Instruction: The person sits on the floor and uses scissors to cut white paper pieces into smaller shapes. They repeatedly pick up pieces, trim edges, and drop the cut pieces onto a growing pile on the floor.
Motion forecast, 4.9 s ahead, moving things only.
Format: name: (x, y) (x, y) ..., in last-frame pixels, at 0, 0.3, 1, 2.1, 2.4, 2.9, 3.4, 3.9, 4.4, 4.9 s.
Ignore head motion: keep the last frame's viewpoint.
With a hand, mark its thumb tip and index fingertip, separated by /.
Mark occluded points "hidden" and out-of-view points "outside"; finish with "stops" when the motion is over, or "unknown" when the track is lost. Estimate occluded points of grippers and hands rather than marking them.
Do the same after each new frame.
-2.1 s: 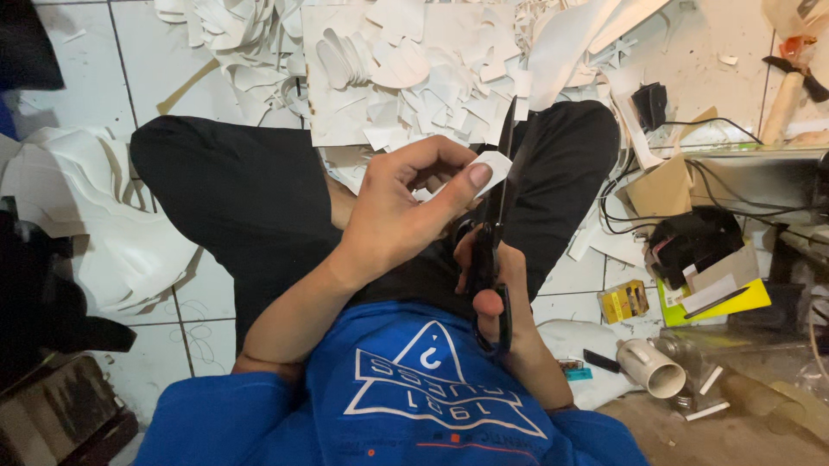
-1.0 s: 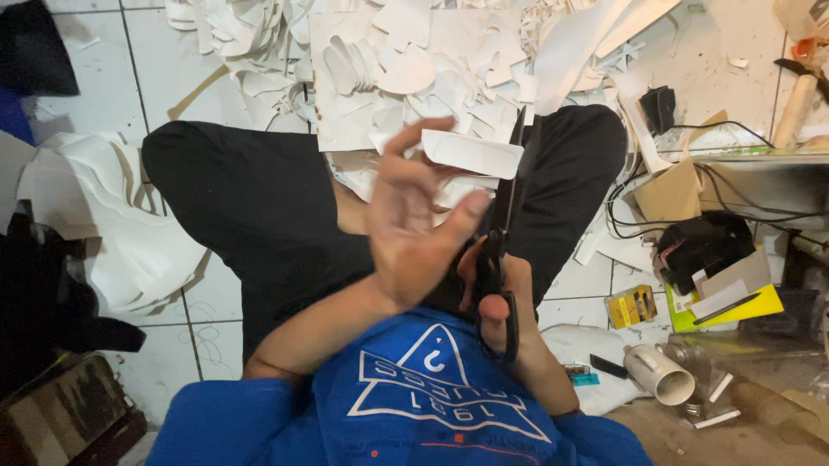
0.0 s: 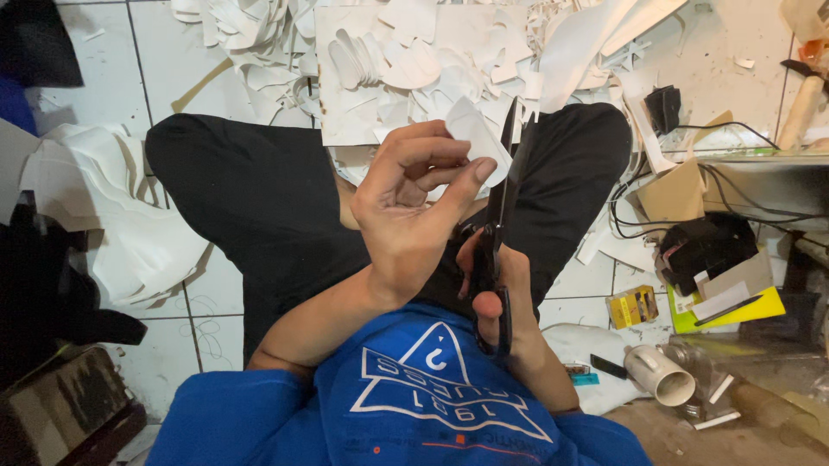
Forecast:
large black scissors: (497, 227) (494, 229) (490, 238) (503, 224) (501, 219) (497, 226) (493, 230) (489, 238) (482, 245) (567, 170)
small white paper piece: (477, 142) (486, 139) (487, 141) (506, 174) (492, 174) (474, 171) (462, 186) (443, 185) (436, 174) (466, 203)
left hand: (484, 170)/(462, 152) (482, 170)/(471, 137) (480, 169)/(472, 128) (491, 200)/(499, 166) (469, 189)/(492, 161) (466, 163)/(478, 150) (487, 183)/(484, 183) (471, 181)/(465, 180) (463, 190)/(433, 145) (475, 207)/(468, 192)
right hand: (494, 311)/(468, 276) (491, 315)/(470, 283) (480, 308)/(469, 289) (500, 302)/(471, 269) (503, 304)/(473, 265) (501, 314)/(473, 282) (508, 322)/(460, 275) (507, 322)/(471, 290) (515, 325)/(478, 293) (483, 230)/(506, 212)

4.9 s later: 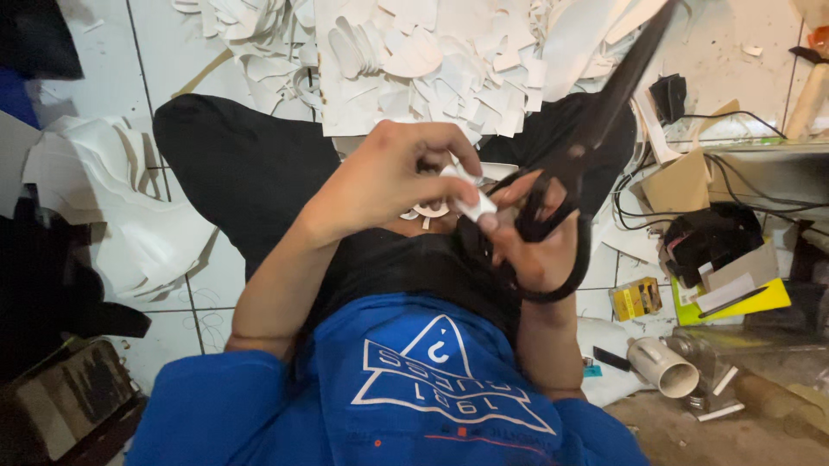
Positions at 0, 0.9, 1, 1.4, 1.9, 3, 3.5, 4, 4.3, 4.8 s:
large black scissors: (570, 158) (521, 161) (527, 161) (535, 170) (577, 185) (472, 231) (489, 231) (491, 232) (491, 229) (489, 240)
small white paper piece: (468, 192) (333, 52) (336, 49) (341, 42) hidden hidden hidden hidden hidden hidden
wide curved white paper piece: (413, 53) (413, 53) (413, 53) (413, 53) (417, 47) (466, 95) (505, 133) (515, 135) (512, 132) (508, 146)
left hand: (477, 196)/(470, 181) (337, 69)/(317, 67) (341, 59)/(325, 54) (335, 48)/(302, 37) (403, 63)/(411, 57) (443, 123)/(433, 83) (476, 178)/(466, 130) (484, 178)/(475, 136) (484, 176)/(471, 131) (485, 181)/(483, 140)
right hand: (485, 219)/(508, 201) (490, 178)/(500, 183) (497, 179)/(507, 186) (514, 197)/(536, 187) (550, 202)/(573, 203) (465, 285)/(448, 231) (478, 317)/(461, 250) (480, 306)/(463, 262) (475, 300)/(465, 270) (490, 323)/(461, 267)

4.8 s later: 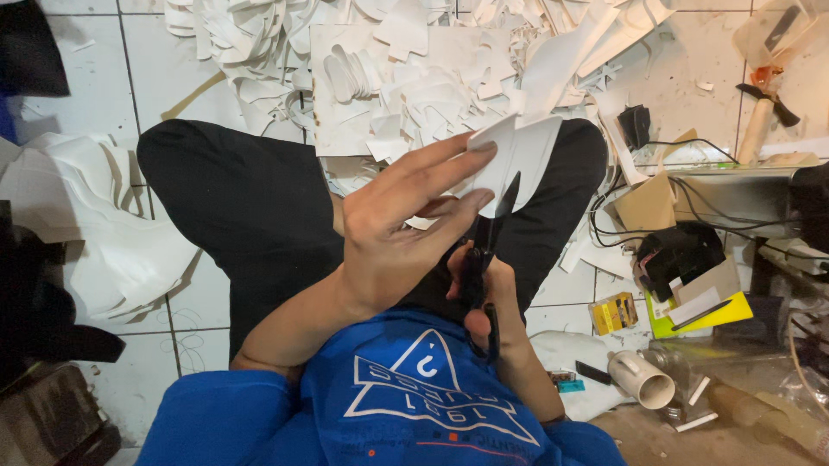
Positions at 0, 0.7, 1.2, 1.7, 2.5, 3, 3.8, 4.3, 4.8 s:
large black scissors: (482, 252) (488, 252) (493, 247) (498, 248) (502, 236) (490, 237) stops
wide curved white paper piece: (505, 163) (513, 168) (508, 175) (498, 183) (492, 186) (475, 183) (463, 172) (464, 166) (472, 158)
left hand: (483, 195)/(482, 158) (487, 204)/(484, 166) (489, 210)/(486, 168) (486, 219)/(489, 173) (472, 213)/(490, 164) (487, 182)/(473, 133) (478, 175)/(474, 121) (482, 168)/(473, 109) (489, 195)/(465, 194)
right hand: (486, 330)/(455, 279) (475, 316)/(462, 287) (480, 312)/(465, 284) (485, 306)/(470, 289) (503, 314)/(471, 279) (486, 321)/(455, 280) (494, 317)/(463, 278) (498, 320)/(467, 287) (481, 318)/(449, 278)

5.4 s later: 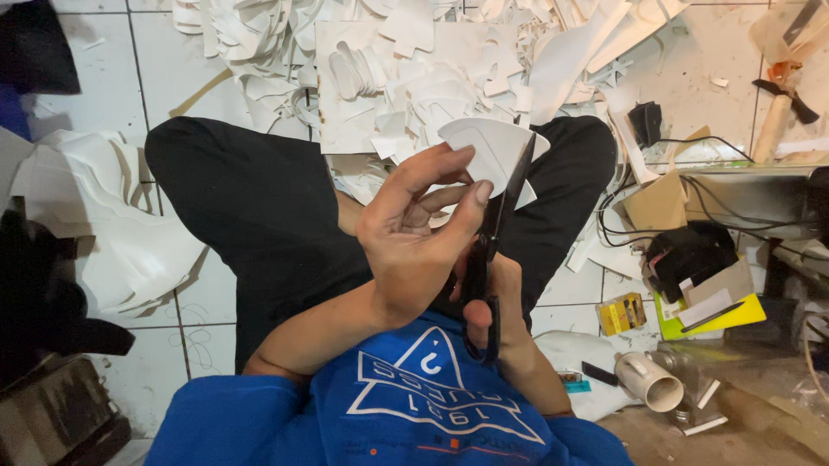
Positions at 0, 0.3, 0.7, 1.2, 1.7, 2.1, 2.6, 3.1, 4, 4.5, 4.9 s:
wide curved white paper piece: (494, 157) (497, 155) (500, 153) (489, 147) (495, 167) (495, 181) (493, 184) (466, 178) (464, 182) (445, 170) (366, 153)
left hand: (480, 193)/(461, 158) (475, 189)/(467, 151) (471, 190)/(475, 142) (470, 185)/(468, 123) (475, 202)/(483, 149) (489, 178)/(479, 192) (485, 176)/(483, 183) (477, 166)/(475, 172) (485, 178)/(474, 182) (470, 174)/(451, 175) (387, 164)/(386, 153)
right hand: (485, 322)/(461, 285) (480, 321)/(461, 288) (478, 320)/(460, 293) (473, 317)/(461, 293) (482, 309)/(465, 285) (478, 307)/(457, 277) (494, 314)/(464, 274) (491, 318)/(466, 289) (507, 323)/(461, 279) (506, 326)/(472, 302) (498, 305)/(478, 294)

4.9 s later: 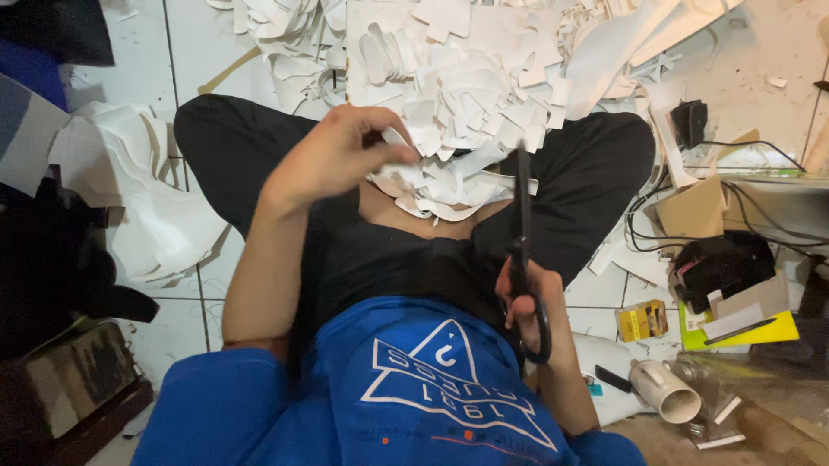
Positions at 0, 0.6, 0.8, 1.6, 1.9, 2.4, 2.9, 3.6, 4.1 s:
large black scissors: (521, 246) (552, 224) (566, 217) (573, 217) (566, 214) (566, 225) (511, 263) (532, 270) (608, 172)
wide curved white paper piece: (396, 145) (371, 55) (377, 54) hidden hidden hidden hidden hidden hidden
tapered white paper piece: hidden hidden hidden hidden hidden (446, 187) (535, 131) (541, 186) (497, 204)
left hand: (417, 157)/(416, 145) (373, 63)/(350, 40) (362, 53)/(339, 34) (444, 208)/(446, 206) (421, 196)/(439, 194) (448, 200)/(443, 191) (528, 151)/(511, 143) (528, 171)/(539, 159) (500, 205)/(481, 156)
right hand: (522, 311)/(500, 295) (537, 240)/(530, 254) (546, 239)/(565, 239) (545, 241)/(560, 240) (540, 239)/(557, 240) (540, 246)/(553, 244) (493, 320)/(482, 272) (515, 318)/(499, 291) (501, 230)/(534, 208)

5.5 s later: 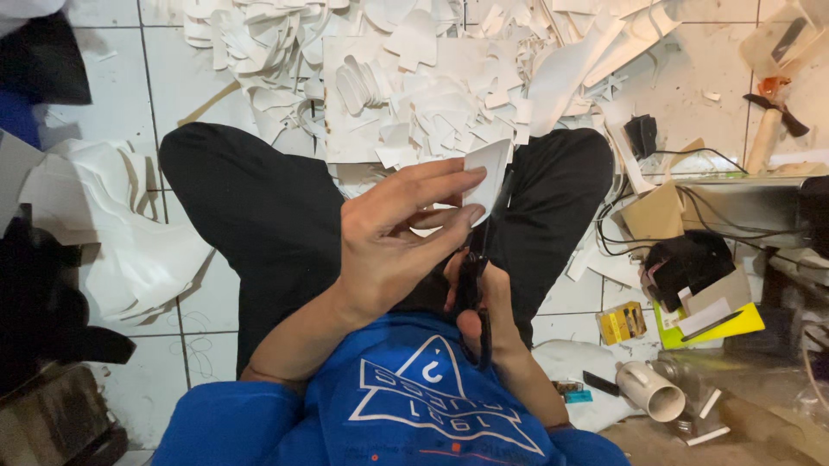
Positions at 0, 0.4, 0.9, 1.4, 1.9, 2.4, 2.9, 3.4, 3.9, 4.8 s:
large black scissors: (479, 252) (481, 254) (479, 252) (490, 247) (491, 248) (497, 243) (497, 238) (489, 241) stops
tapered white paper piece: (483, 181) (485, 178) (483, 174) (497, 190) (495, 190) (501, 210) (485, 222) (461, 201) (452, 191) (478, 172)
left hand: (477, 215)/(472, 179) (478, 212)/(473, 175) (476, 206)/(472, 166) (486, 222)/(492, 181) (484, 226)/(487, 176) (490, 221)/(468, 156) (495, 210)/(484, 209) (479, 190)/(476, 187) (480, 188)/(475, 180) (484, 196)/(472, 183)
right hand: (477, 329)/(456, 289) (470, 321)/(455, 292) (468, 317)/(460, 293) (485, 317)/(461, 278) (485, 308)/(467, 290) (491, 312)/(462, 285) (479, 269)/(451, 281) (495, 341)/(456, 282) (491, 339)/(454, 286) (486, 320)/(458, 298)

